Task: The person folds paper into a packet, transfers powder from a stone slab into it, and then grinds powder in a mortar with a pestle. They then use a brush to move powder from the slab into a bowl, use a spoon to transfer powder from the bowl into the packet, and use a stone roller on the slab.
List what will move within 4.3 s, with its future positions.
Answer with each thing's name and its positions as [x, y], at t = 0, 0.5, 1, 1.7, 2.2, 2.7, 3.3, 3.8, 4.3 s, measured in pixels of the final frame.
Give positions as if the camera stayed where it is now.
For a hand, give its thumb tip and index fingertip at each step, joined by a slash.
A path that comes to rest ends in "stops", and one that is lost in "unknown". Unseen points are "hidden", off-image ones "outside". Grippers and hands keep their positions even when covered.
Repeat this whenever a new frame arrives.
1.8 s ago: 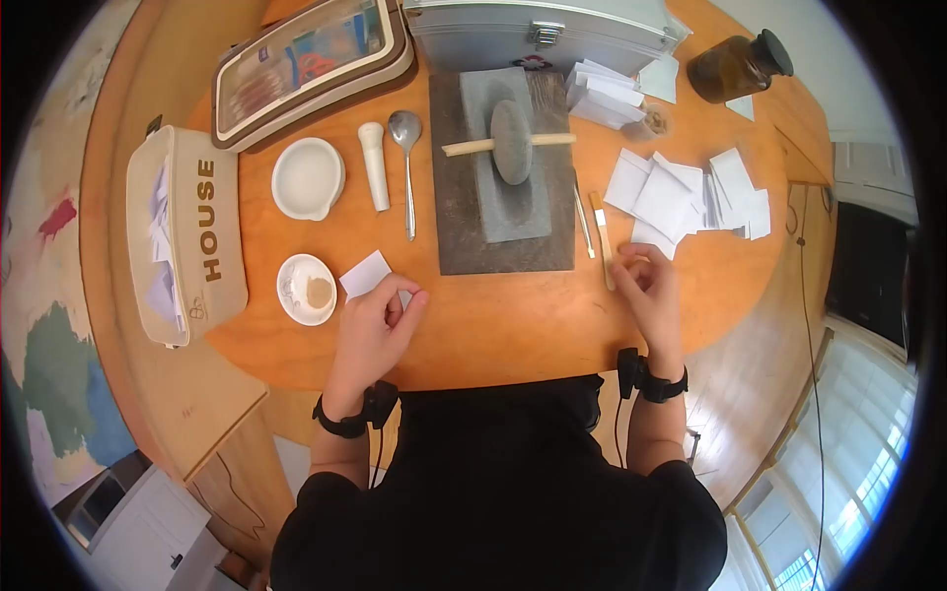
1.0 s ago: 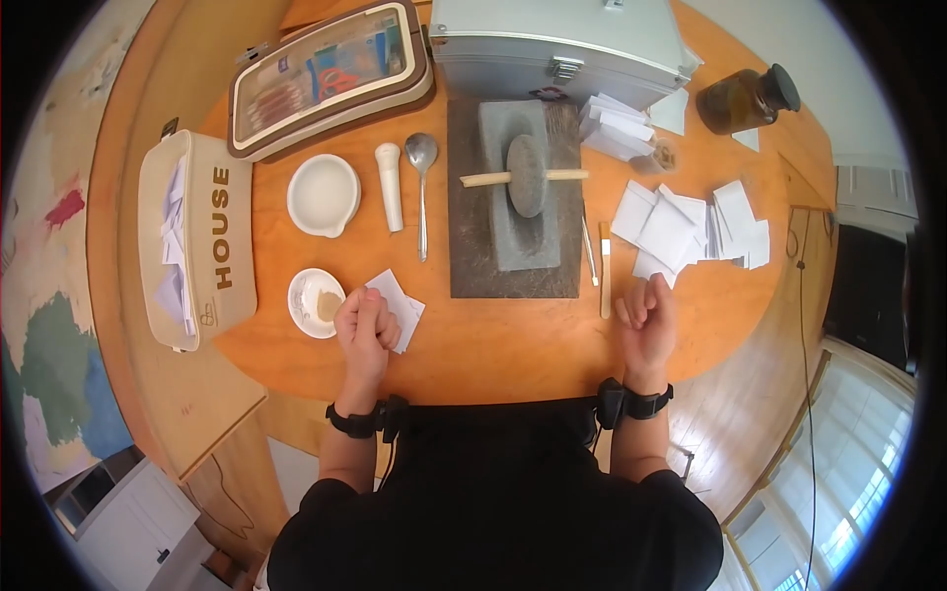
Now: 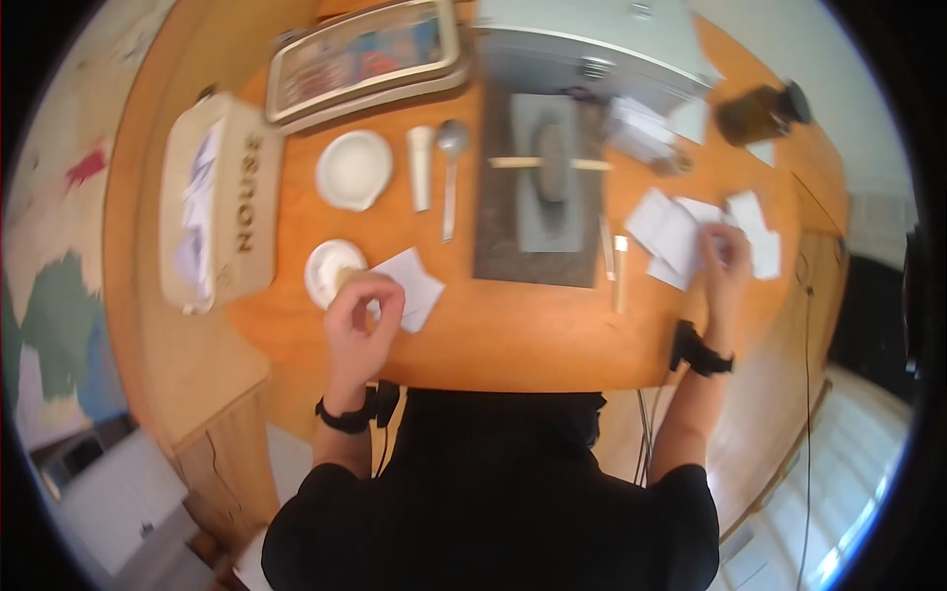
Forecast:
stack of white paper packets: [676, 236] [678, 247] [635, 338] [556, 325] [549, 307] [563, 318] [565, 306] [567, 327] [565, 325]
left hand: [398, 295]/[394, 289] [424, 327]/[418, 321] [616, 369]/[632, 301] [562, 296]/[585, 307] [552, 280]/[571, 290] [567, 301]/[569, 299] [559, 287]/[571, 289] [568, 318]/[576, 311] [564, 316]/[576, 308]
right hand: [707, 235]/[712, 232] [691, 246]/[701, 233] [656, 338]/[664, 326] [664, 219]/[669, 206] [707, 288]/[716, 283] [691, 229]/[699, 228] [708, 276]/[719, 282] [695, 249]/[700, 245] [691, 258]/[706, 260]

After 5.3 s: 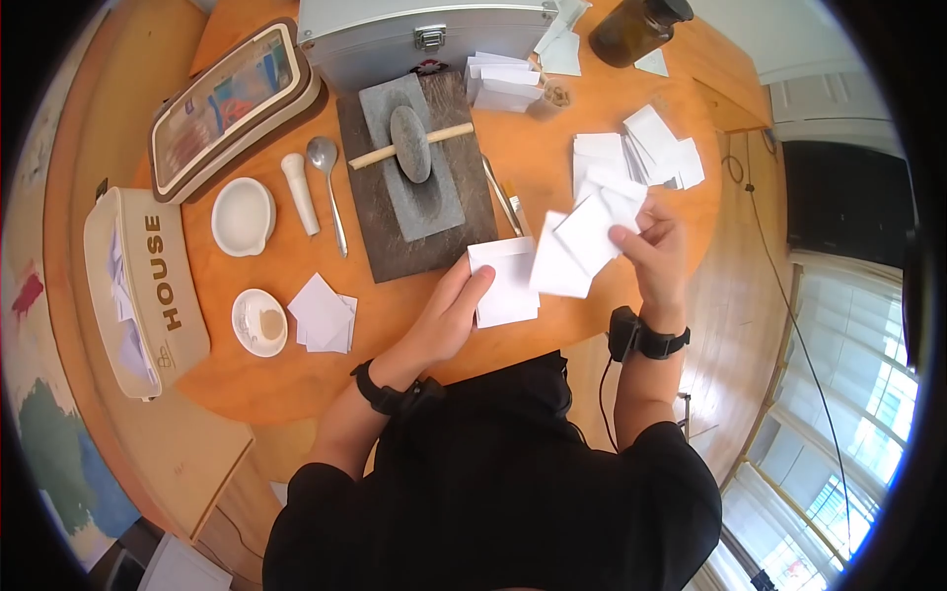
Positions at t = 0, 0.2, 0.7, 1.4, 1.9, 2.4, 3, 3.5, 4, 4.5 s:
stack of white paper packets: [502, 282] [501, 289] [488, 279] [483, 281] [497, 297] [486, 297] [476, 290] [486, 289] [468, 288] [438, 290]
left hand: [487, 269]/[507, 261] [480, 265]/[508, 258] [471, 272]/[491, 252] [464, 265]/[486, 254] [487, 285]/[499, 278] [480, 286]/[490, 281] [466, 278]/[475, 276] [457, 277]/[477, 267] [456, 287]/[467, 258] [419, 287]/[426, 261]
right hand: [611, 226]/[625, 219] [565, 250]/[579, 235] [578, 240]/[594, 224] [551, 264]/[575, 263] [523, 256]/[552, 259] [599, 174]/[623, 165] [590, 188]/[604, 177] [497, 301]/[507, 276] [494, 336]/[459, 239] [486, 290]/[484, 210]

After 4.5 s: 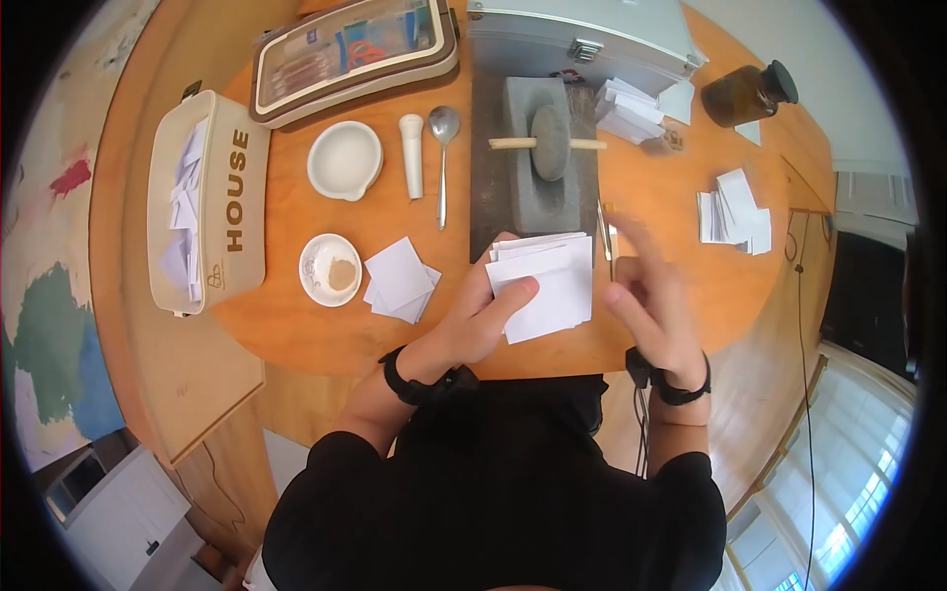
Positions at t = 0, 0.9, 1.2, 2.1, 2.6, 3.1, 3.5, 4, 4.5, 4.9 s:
stone roller wheel with wooden axle: [549, 142] [549, 142] [549, 142] [549, 142] [549, 142] [550, 141] [599, 155] [650, 176] [627, 164] [636, 175]
stack of white paper packets: [543, 285] [525, 295] [613, 274] [693, 214] stops
left hand: [533, 277]/[541, 255] [531, 301]/[518, 264] [550, 299]/[547, 260] [354, 283]/[341, 272] [408, 312]/[385, 254] [438, 285]/[430, 249] [471, 281]/[468, 269] [461, 290]/[461, 279] [455, 291]/[457, 282] [447, 292]/[448, 283]
right hand: [595, 297]/[608, 224] [579, 307]/[569, 309] [658, 283]/[641, 295] [702, 221]/[712, 219] [673, 249]/[671, 245] [585, 146]/[584, 164] [648, 157]/[635, 188] [671, 176]/[663, 200] [644, 162]/[638, 179] [657, 182]/[651, 183]

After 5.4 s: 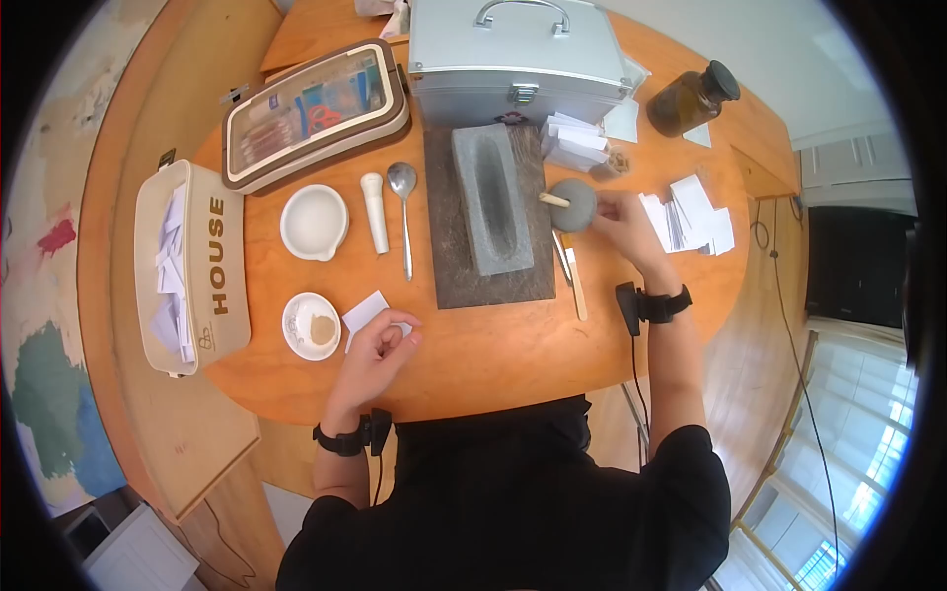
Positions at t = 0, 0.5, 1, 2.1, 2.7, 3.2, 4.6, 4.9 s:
stone roller wheel with wooden axle: [571, 205] [567, 187] [567, 184] [571, 206] stops
white paper packet of powder: [364, 312] [364, 312] [376, 321] [374, 322] [373, 321] [347, 321] [468, 320] [478, 329]
left hand: [418, 338]/[417, 330] [418, 338]/[418, 332] [390, 335]/[373, 314] [391, 351]/[355, 304] [389, 347]/[352, 300] [328, 374]/[368, 287] [424, 294]/[503, 304] [430, 306]/[497, 303]
right hand: [585, 216]/[581, 208] [580, 200]/[577, 194] [587, 201]/[582, 190] [590, 229]/[591, 198] [599, 233]/[600, 203] [509, 334]/[496, 288] [506, 307]/[508, 289] [523, 308]/[518, 308]

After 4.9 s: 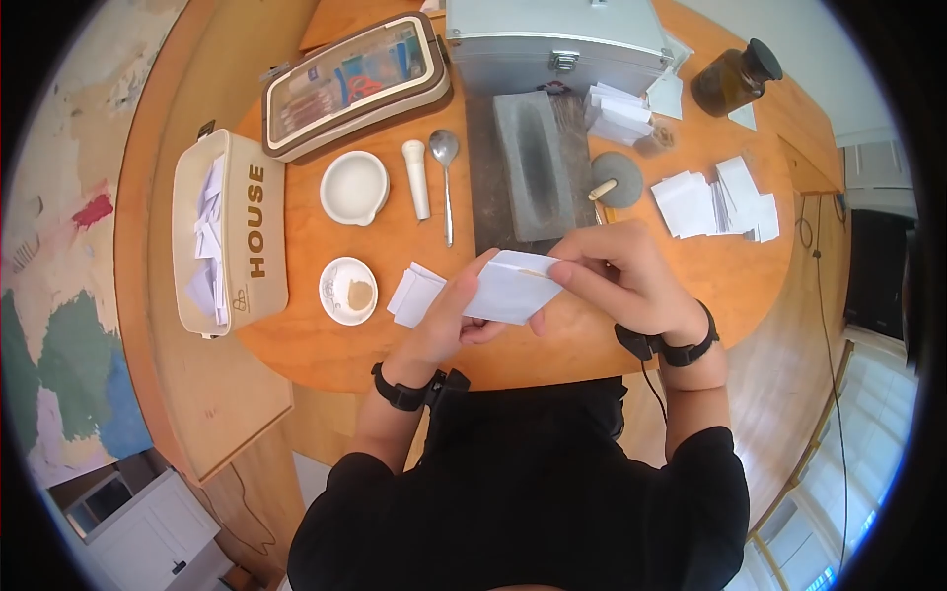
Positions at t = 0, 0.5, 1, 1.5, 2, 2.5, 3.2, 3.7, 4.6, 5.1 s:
white paper packet of powder: [513, 287] [517, 274] [459, 270] [436, 249] [432, 265] [469, 286] [497, 283] [504, 260] [522, 182] [528, 178]
thin metal spatula spoon: [599, 214] [599, 214] [599, 214] [606, 231] [605, 245] [585, 326] [565, 295] [550, 273] [568, 195] [561, 194]
left hand: [466, 264]/[536, 268] [462, 274]/[523, 269] [400, 271]/[462, 247] [374, 248]/[453, 240] [377, 259]/[440, 269] [408, 264]/[477, 275] [442, 266]/[509, 271] [454, 249]/[500, 249] [497, 177]/[496, 176] [495, 165]/[506, 175]
right hand: [562, 271]/[558, 271] [565, 284]/[557, 275] [614, 273]/[615, 265] [608, 253]/[613, 239] [619, 263]/[624, 266] [646, 329]/[656, 330] [553, 311]/[546, 292] [585, 307]/[562, 280] [615, 205]/[597, 197] [589, 184]/[562, 186]

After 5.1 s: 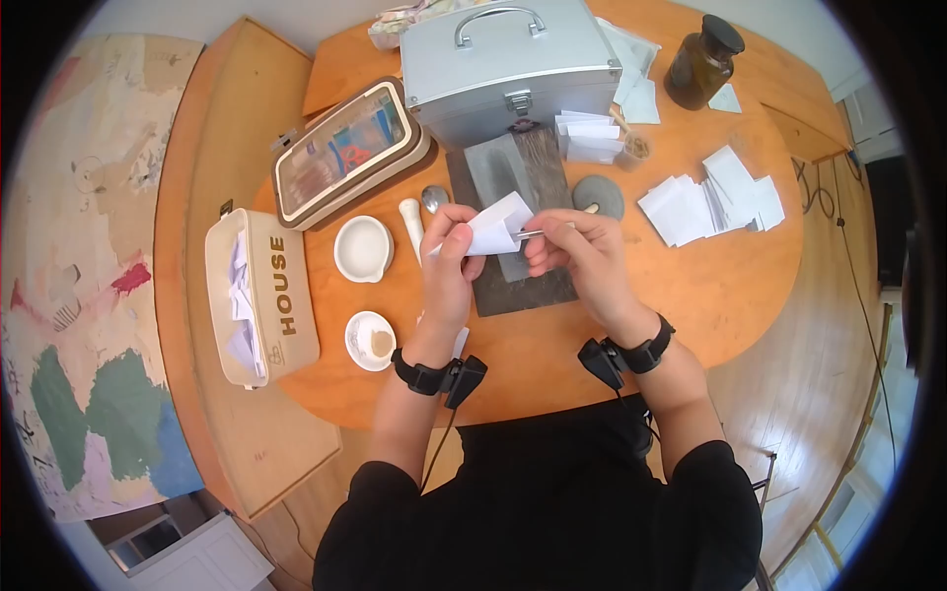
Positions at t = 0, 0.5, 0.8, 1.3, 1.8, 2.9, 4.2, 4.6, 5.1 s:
white paper packet of powder: [494, 226] [451, 215] [465, 210] [491, 207] [499, 198] [440, 241] [510, 206] [516, 213] [424, 228]
thin metal spatula spoon: [531, 233] [549, 204] [542, 215] [552, 245] [563, 249] [539, 267] [558, 253] [554, 253] [659, 244]
left hand: [459, 222]/[476, 227] [407, 212]/[442, 214] [432, 212]/[445, 214] [512, 213]/[478, 202] [523, 205]/[487, 195] [400, 221]/[439, 223] [527, 212]/[509, 195] [526, 217]/[510, 200] [371, 218]/[410, 201]
right hand: [552, 221]/[528, 227] [599, 198]/[576, 195] [580, 226]/[565, 217] [596, 261]/[586, 251] [603, 262]/[593, 254] [594, 287]/[583, 269] [597, 268]/[580, 259] [590, 268]/[575, 259] [699, 268]/[683, 252]

